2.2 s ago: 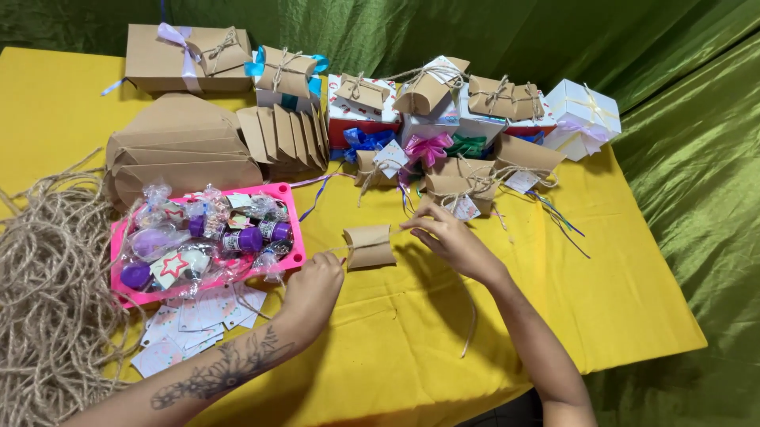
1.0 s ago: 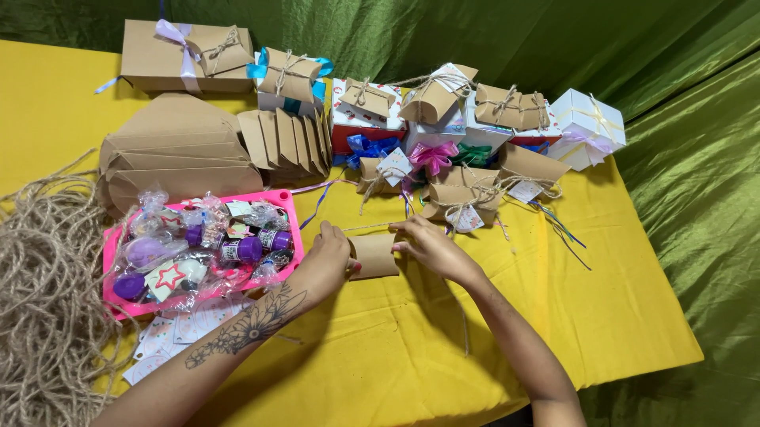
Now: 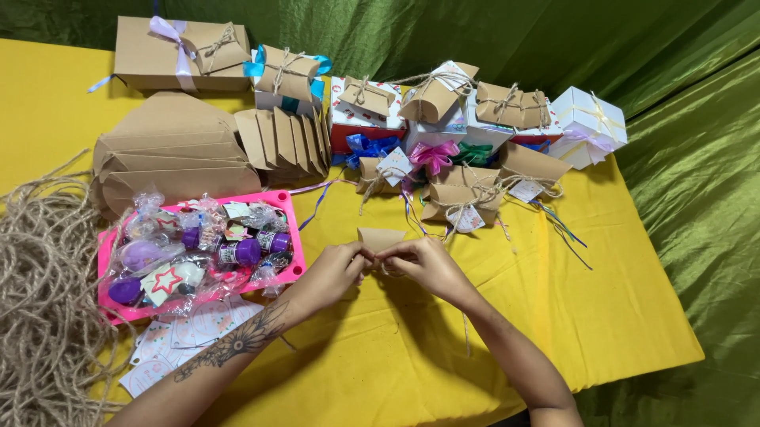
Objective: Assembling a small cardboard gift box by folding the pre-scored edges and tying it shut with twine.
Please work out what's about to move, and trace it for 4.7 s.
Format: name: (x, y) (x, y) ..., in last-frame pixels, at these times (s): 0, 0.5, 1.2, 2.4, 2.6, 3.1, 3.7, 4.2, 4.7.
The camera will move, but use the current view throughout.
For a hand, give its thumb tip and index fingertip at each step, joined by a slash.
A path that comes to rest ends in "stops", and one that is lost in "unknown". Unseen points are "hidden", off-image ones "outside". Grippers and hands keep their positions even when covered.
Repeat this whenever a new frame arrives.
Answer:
small kraft pillow box: (380, 243) (384, 243) (381, 246) (379, 244) (382, 231) (384, 240) (396, 250) stops
length of jute twine: (378, 259) (378, 260) (375, 257) (377, 237) (382, 227) (384, 233) (399, 245) (395, 240) (395, 247)
left hand: (363, 257)/(369, 262) (379, 266)/(374, 250) (366, 246)/(373, 239) (358, 238)/(350, 245) (356, 229)/(353, 239) (357, 231)/(366, 238) (388, 261)/(380, 259) (381, 259)/(379, 255) (369, 258)/(376, 249)
right hand: (389, 262)/(378, 257) (381, 259)/(376, 254) (387, 262)/(382, 252) (399, 230)/(399, 236) (406, 224)/(406, 231) (408, 239)/(397, 246) (403, 261)/(395, 246) (407, 264)/(398, 241) (422, 237)/(392, 243)

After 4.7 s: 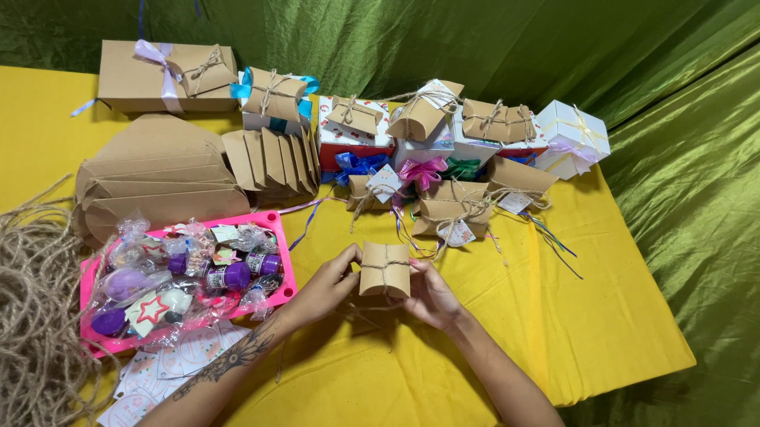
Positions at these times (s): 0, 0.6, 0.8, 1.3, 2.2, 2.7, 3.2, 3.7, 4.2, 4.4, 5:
small kraft pillow box: (385, 270) (373, 283) stops
length of jute twine: (385, 266) (373, 285) (372, 286) (372, 281) (367, 283) (359, 281) (356, 277) (358, 279) (358, 282) stops
left hand: (359, 278)/(366, 269) (348, 274)/(350, 281) (356, 283)/(348, 286) (354, 282)/(342, 276) (325, 301)/(328, 296) (337, 296)/(337, 286) (328, 296)/(321, 288) (339, 291)/(345, 283) (339, 289)/(348, 283) (338, 286)/(343, 272) (342, 289)/(345, 275)
right hand: (411, 255)/(381, 262) (395, 279)/(389, 277) (391, 284)/(392, 284) (388, 279)/(417, 290) (318, 333)/(324, 316) (348, 306)/(355, 302) (342, 304)/(354, 308) (336, 313)/(350, 311) (365, 285)/(368, 278) stops

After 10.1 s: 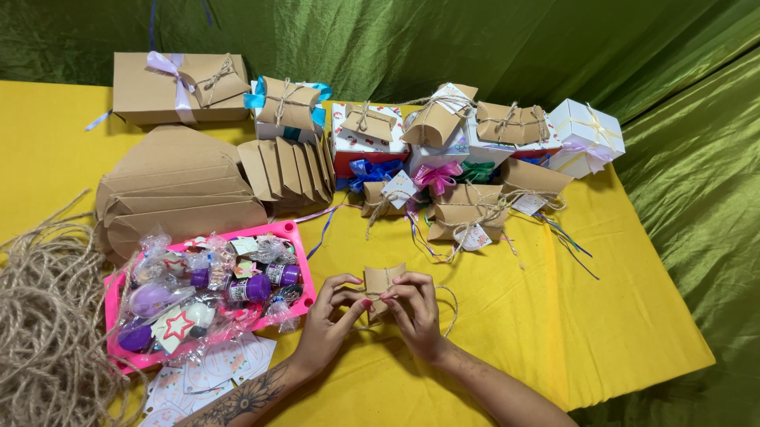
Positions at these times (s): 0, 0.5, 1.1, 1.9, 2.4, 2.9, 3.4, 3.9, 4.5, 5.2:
white patterned gift tag: hidden hidden hidden hidden hidden hidden hidden hidden (307, 332) (393, 279)
left hand: (366, 304)/(361, 284) (368, 312)/(354, 295) (363, 302)/(366, 282) (368, 313)/(372, 295) (371, 312)/(375, 304) (374, 313)/(378, 306) (375, 313)/(378, 305) (376, 315)/(379, 306) (361, 315)/(364, 318) (369, 309)/(376, 302)
right hand: (389, 299)/(386, 293) (389, 301)/(386, 294) (389, 301)/(387, 295) (388, 300)/(385, 294) (295, 388)/(276, 377) (244, 352)/(231, 354) (234, 362)/(205, 365) (235, 366)/(220, 367) (324, 328)/(320, 320) (402, 279)/(410, 267)

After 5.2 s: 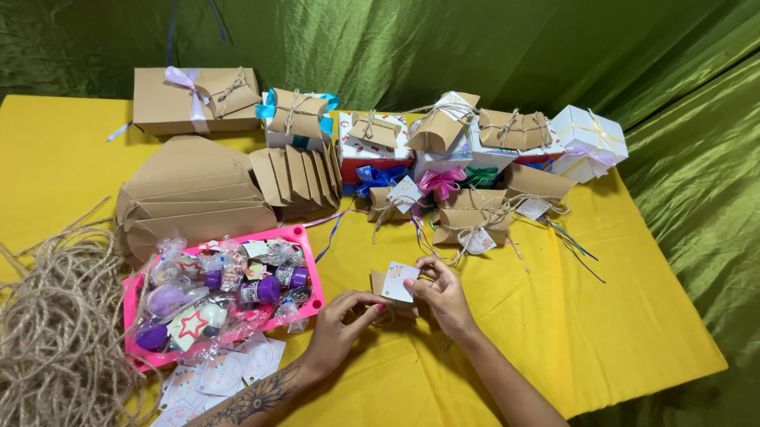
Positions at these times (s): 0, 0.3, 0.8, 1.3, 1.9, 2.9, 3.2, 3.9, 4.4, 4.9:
length of jute twine: (387, 305) (390, 305) (390, 303) (386, 304) (386, 302) (384, 305) (385, 307) (405, 288) (396, 299) (392, 296)
white patterned gift tag: (400, 281) (407, 282) (403, 285) (405, 293) (406, 293) (397, 302) (397, 306) (383, 310) (366, 293) (369, 304)
left hand: (378, 309)/(384, 302) (379, 309)/(385, 302) (378, 309)/(384, 302) (379, 309)/(385, 302) (379, 309)/(384, 302) (379, 305)/(374, 295) (380, 307)/(378, 304) (372, 300)/(380, 290) (350, 295)/(357, 290) (360, 303)/(365, 287)
right hand: (410, 280)/(417, 269) (415, 277)/(420, 270) (409, 281)/(416, 272) (401, 298)/(411, 269) (405, 294)/(411, 269) (390, 306)/(396, 281) (390, 309)/(388, 305) (445, 273)/(446, 275) (448, 318)/(445, 315) (426, 420)/(401, 409)

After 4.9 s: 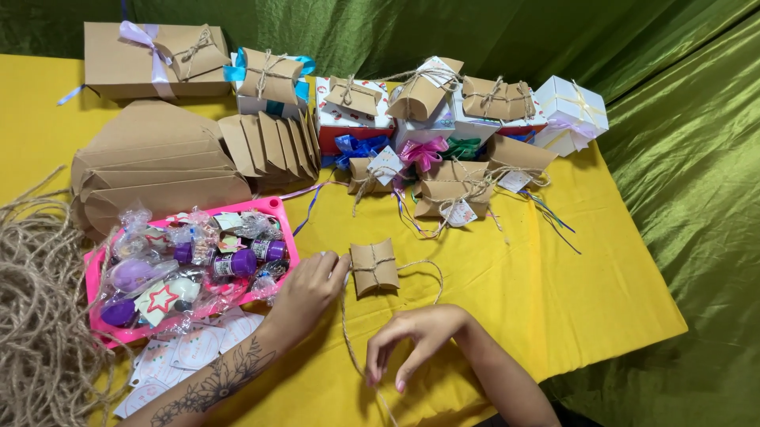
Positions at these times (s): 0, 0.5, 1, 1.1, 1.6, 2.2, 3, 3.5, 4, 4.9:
small kraft pillow box: (374, 267) (374, 267) (369, 263) (366, 264) (363, 270) (359, 268) (362, 279) (364, 278) (364, 284) (363, 288)
length of jute twine: (372, 268) (373, 266) (368, 268) (363, 271) (359, 276) (363, 276) (362, 274) stops
white patterned gift tag: (347, 275) (332, 265) (347, 264) (341, 258) (329, 260) stops
left hand: (339, 276)/(344, 259) (347, 295)/(334, 291) (358, 285)/(354, 280) (362, 287)/(358, 282) (352, 276)/(353, 282) (356, 286)/(354, 279) (354, 290)/(358, 274) stops
right hand: (403, 386)/(379, 377) (402, 279)/(415, 276) (379, 265)/(389, 272) (372, 270)/(380, 276) (365, 277)/(371, 288) (371, 271)/(372, 284) (364, 284)/(364, 276) (377, 277)/(369, 263) (372, 279)/(369, 271) (376, 275)/(368, 265)

